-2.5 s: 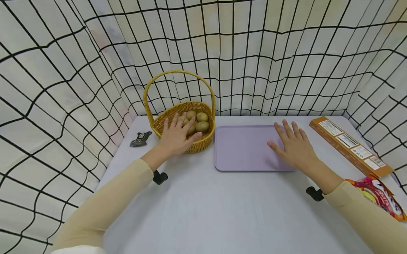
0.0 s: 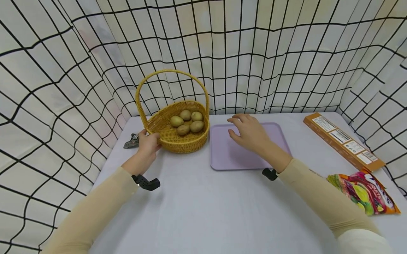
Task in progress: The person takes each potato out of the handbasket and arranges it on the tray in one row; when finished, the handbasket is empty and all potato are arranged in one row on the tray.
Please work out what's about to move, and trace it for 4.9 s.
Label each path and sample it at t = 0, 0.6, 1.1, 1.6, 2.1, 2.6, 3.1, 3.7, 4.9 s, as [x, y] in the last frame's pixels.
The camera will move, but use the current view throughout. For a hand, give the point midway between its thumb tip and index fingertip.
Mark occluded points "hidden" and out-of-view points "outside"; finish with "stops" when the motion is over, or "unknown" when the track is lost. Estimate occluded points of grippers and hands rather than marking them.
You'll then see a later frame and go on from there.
right hand: [221, 125] [207, 121] [199, 120] [189, 119] [185, 118] [182, 119] [182, 125] stops

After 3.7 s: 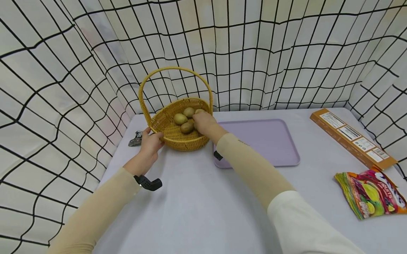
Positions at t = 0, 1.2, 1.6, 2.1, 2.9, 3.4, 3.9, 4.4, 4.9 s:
brown oval potato: hidden [192, 122] [193, 121] [200, 116] [217, 120] [224, 127] [227, 136] [225, 140] [227, 142]
right hand: [188, 122] [187, 123] [188, 122] [194, 118] [209, 120] [217, 127] [219, 136] [217, 140] [218, 141]

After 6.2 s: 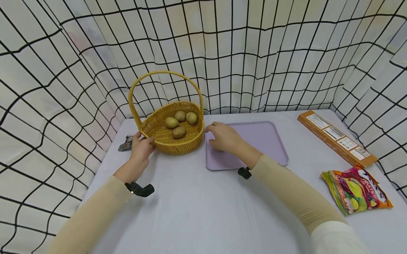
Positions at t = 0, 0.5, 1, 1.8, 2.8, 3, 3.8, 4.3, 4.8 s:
right hand: [200, 136] [191, 134] [184, 132] [179, 132] [175, 129] [172, 129] [171, 133] stops

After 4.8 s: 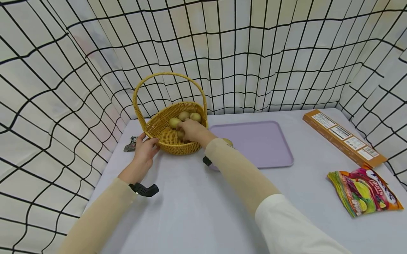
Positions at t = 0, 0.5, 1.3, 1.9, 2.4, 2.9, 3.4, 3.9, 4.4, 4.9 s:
darker brown oblong potato: [181, 135] [179, 132] [189, 126] [202, 124] [219, 126] [234, 134] [240, 144] stops
right hand: [172, 133] [171, 131] [181, 127] [193, 126] [209, 128] [224, 135] [230, 142] stops

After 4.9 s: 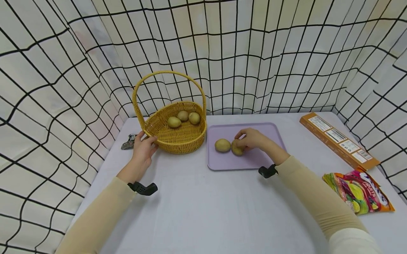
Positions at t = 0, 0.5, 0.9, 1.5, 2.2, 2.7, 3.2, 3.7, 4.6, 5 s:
right hand: [227, 142] [229, 138] [227, 133] [205, 119] [179, 108] [173, 105] [175, 111] [176, 114] [177, 113] [177, 121]

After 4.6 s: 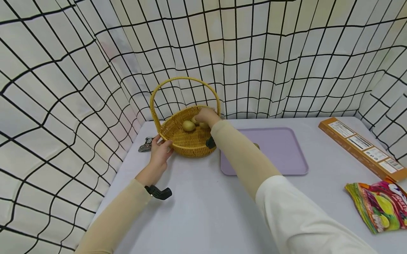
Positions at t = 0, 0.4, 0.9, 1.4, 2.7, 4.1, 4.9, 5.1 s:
yellowish round potato: [203, 126] [204, 128] [205, 132] [204, 132] [220, 134] [267, 150] stops
right hand: [192, 117] [192, 124] [195, 127] [193, 127] [208, 131] [257, 147] [257, 142] [256, 141]

